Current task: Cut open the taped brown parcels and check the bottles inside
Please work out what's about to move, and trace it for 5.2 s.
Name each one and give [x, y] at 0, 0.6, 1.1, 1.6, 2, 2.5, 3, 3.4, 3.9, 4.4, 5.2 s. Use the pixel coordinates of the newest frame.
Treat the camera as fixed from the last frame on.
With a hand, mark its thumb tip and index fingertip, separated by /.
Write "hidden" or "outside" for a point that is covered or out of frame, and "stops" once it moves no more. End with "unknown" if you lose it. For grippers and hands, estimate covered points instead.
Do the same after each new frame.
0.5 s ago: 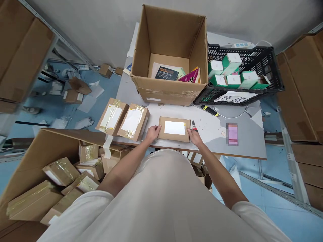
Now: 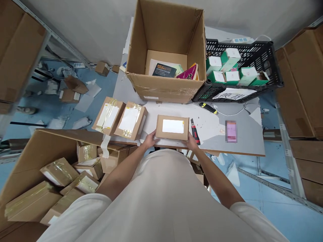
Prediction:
taped brown parcel with white label: [172, 128] [174, 125] [173, 126] [173, 126] [173, 124] [173, 123] [173, 123] [173, 125] [173, 125] [174, 121] [174, 121]
red and black utility knife: [195, 132] [194, 131] [194, 130] [199, 121] [156, 120] [155, 116] [164, 118] [192, 122] [198, 125] [189, 118] [188, 124]
left hand: [160, 140]/[159, 131] [160, 127]/[158, 129] [162, 135]/[157, 127] [166, 146]/[167, 140] [166, 138]/[173, 133] [166, 137]/[173, 132] [166, 137]/[172, 132] [164, 137]/[173, 131] [169, 135]/[174, 130] [174, 132]/[173, 112] [174, 132]/[173, 113]
right hand: [183, 142]/[186, 130] [188, 127]/[187, 133] [193, 129]/[194, 127] [199, 130]/[202, 121] [178, 128]/[166, 126] [178, 127]/[165, 124] [183, 127]/[171, 125] [207, 130]/[191, 126] [209, 137]/[201, 127] [197, 134]/[195, 121] [198, 143]/[194, 129]

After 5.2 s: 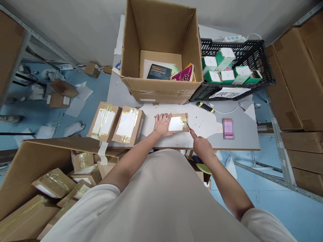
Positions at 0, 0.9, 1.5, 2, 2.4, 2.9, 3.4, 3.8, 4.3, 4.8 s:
red and black utility knife: [192, 132] [183, 125] [186, 140] [195, 127] [193, 118] [193, 128] [190, 132] [190, 137] [197, 132] [194, 133]
left hand: [173, 134]/[171, 115] [168, 129]/[163, 119] [165, 112]/[165, 103] [159, 121]/[156, 119] [160, 132]/[153, 127] [173, 136]/[169, 115] [172, 135]/[169, 116] [172, 136]/[169, 116] [171, 138]/[164, 117] [158, 132]/[158, 130]
right hand: [198, 144]/[193, 130] [182, 127]/[182, 126] [186, 140]/[185, 139] [195, 128]/[195, 127] [193, 117]/[193, 115] [196, 136]/[195, 125] [194, 143]/[191, 129] [195, 148]/[191, 135] [193, 139]/[197, 134] unknown

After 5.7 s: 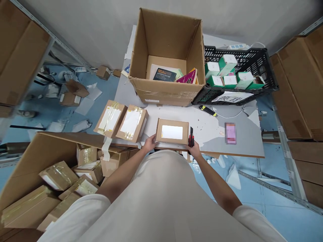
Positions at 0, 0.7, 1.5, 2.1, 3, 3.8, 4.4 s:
taped brown parcel with white label: [172, 132] [174, 124] stops
red and black utility knife: [191, 137] [193, 117] [171, 122] [172, 123] [201, 130] [193, 131] [197, 140]
left hand: [159, 142]/[159, 135] [162, 126]/[160, 124] [167, 133]/[170, 129] [167, 133]/[169, 129] [173, 137]/[172, 123] [176, 134]/[173, 115] [176, 133]/[173, 115]
right hand: [186, 145]/[187, 141] [189, 122]/[191, 125] [177, 125]/[166, 121] [178, 126]/[167, 122] [206, 136]/[203, 125] [198, 144]/[196, 132] [198, 148]/[200, 137]

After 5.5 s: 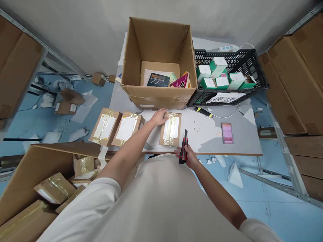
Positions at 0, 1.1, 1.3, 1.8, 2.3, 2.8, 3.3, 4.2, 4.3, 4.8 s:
red and black utility knife: [184, 148] [191, 132] [190, 133] [188, 135] [192, 134] [195, 134] [189, 145] stops
left hand: [167, 118]/[167, 110] [171, 138]/[169, 117] [171, 138]/[169, 117] [172, 136]/[168, 117] [173, 134]/[168, 115] [168, 137]/[170, 129] [164, 137]/[169, 132] [164, 139]/[169, 132] [164, 140]/[166, 129] [157, 138]/[158, 123]
right hand: [185, 143]/[183, 144] [193, 137]/[192, 127] [193, 138]/[192, 128] [196, 141]/[192, 131] unknown

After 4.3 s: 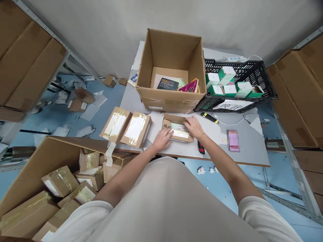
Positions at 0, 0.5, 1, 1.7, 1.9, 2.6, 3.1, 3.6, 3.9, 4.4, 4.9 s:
taped brown parcel with white label: [178, 128] [176, 131] [175, 133] [179, 131] [181, 133] [179, 130] [179, 134] stops
left hand: [170, 141]/[173, 131] [164, 139]/[165, 125] [164, 137]/[165, 125] [163, 139]/[168, 124] [170, 128]/[174, 123] [191, 125]/[187, 121] [187, 121]/[182, 118] [178, 138]/[177, 138] [173, 142]/[170, 141] [174, 147]/[163, 131] [171, 143]/[162, 125]
right hand: [186, 125]/[183, 123] [185, 142]/[184, 139] [185, 145]/[183, 146] [189, 145]/[187, 137] [193, 146]/[190, 139] [194, 144]/[190, 141] [196, 142]/[194, 144] [188, 138]/[193, 135] [187, 137]/[190, 130] [200, 133]/[201, 128] [181, 136]/[178, 136]

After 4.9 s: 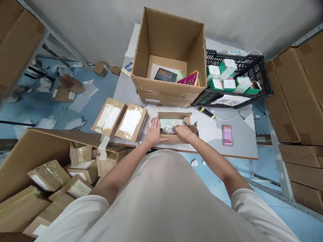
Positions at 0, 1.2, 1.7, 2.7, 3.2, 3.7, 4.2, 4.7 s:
taped brown parcel with white label: [174, 128] [174, 131] [174, 128] [176, 111] stops
green and white bottle carton: [171, 124] [172, 123] [168, 120] [178, 139] [175, 138] [173, 136] [175, 136] [176, 136]
left hand: [167, 137]/[159, 119] [163, 147]/[164, 138] [166, 146]/[167, 135] [168, 126]/[170, 117] [176, 144]/[171, 125] [174, 142]/[171, 125] [173, 142]/[175, 128] [178, 144]/[175, 133]
right hand: [178, 131]/[175, 130] [183, 130]/[182, 117] [172, 129]/[169, 118] [182, 146]/[175, 137] [175, 144]/[175, 131] [176, 141]/[175, 139] [176, 141]/[174, 131] [177, 143]/[179, 135]

